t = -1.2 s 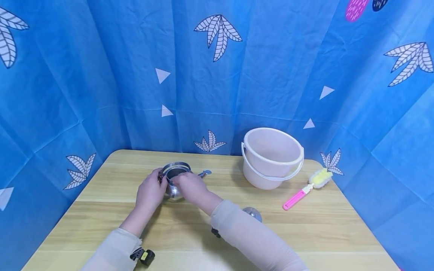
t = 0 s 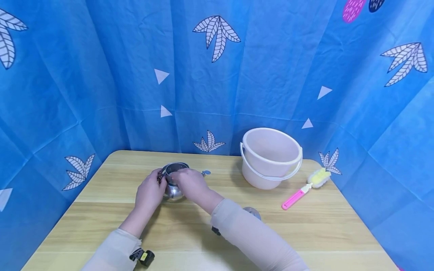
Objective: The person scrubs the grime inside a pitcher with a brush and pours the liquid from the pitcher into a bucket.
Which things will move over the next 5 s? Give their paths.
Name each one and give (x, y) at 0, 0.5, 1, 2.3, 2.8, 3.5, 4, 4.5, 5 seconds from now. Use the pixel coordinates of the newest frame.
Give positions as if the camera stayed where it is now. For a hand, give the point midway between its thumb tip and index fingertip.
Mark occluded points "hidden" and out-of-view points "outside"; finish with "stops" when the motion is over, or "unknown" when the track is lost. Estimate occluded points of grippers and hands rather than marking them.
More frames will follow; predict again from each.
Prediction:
perforated metal tea strainer: (176, 172) (177, 171) (178, 171) (179, 177) (182, 180) (187, 184) (193, 187) (195, 191) (197, 195)
right hand: (170, 179) (171, 179) (172, 178) (176, 188) (180, 191) (185, 196) (189, 199) (194, 203) (197, 206)

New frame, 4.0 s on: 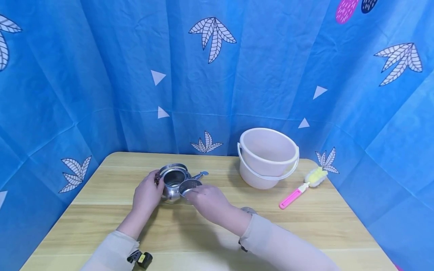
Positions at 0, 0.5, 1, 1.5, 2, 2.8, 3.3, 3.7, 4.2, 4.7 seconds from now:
perforated metal tea strainer: (190, 187) (192, 192) (194, 195) (199, 199) (203, 204) (208, 210) (211, 213) (213, 214) (215, 216) (216, 217)
right hand: (187, 199) (192, 203) (194, 207) (199, 211) (203, 217) (211, 222) (214, 226) (215, 227) (216, 228) (216, 232)

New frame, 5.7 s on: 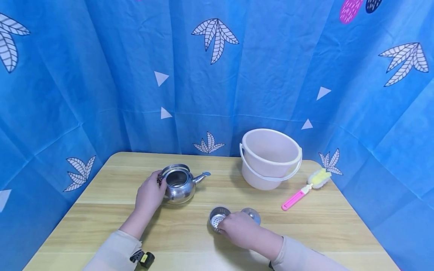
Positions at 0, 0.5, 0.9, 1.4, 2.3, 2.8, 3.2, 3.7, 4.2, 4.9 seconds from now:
right hand: (219, 235) (220, 233) (225, 229) (229, 221) (249, 207) (261, 203) (269, 197) (276, 192) (284, 190) (293, 189)

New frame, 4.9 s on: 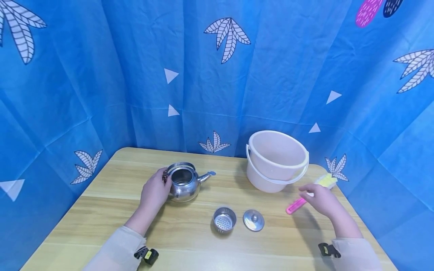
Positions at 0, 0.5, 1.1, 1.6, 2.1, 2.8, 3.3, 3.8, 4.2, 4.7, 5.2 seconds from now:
right hand: (298, 193) (302, 192) (305, 194) (304, 196) (304, 199) (303, 200) unknown

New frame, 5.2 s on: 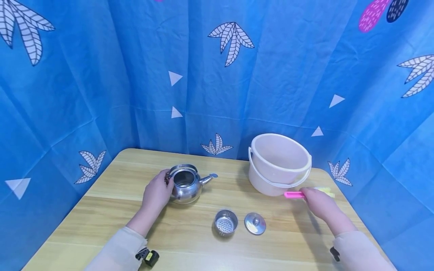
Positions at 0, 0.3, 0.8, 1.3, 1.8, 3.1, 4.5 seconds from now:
pink-handled sponge brush: (309, 195) (308, 194) (307, 193) (309, 191) (310, 190) (310, 184) (298, 172)
right hand: (299, 199) (296, 197) (296, 195) (299, 191) (302, 189) (302, 182) (291, 172)

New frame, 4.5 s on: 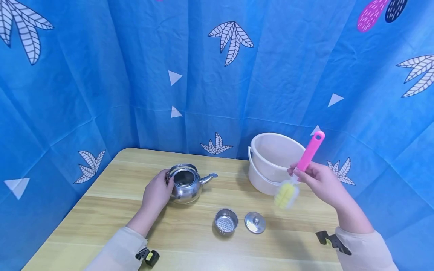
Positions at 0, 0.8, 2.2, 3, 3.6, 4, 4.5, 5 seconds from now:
pink-handled sponge brush: (298, 172) (287, 161) (255, 145) (232, 145) (218, 149) (210, 151) (204, 155) (200, 156)
right hand: (290, 172) (277, 162) (244, 145) (223, 143) (210, 147) (202, 149) (196, 152) (192, 155)

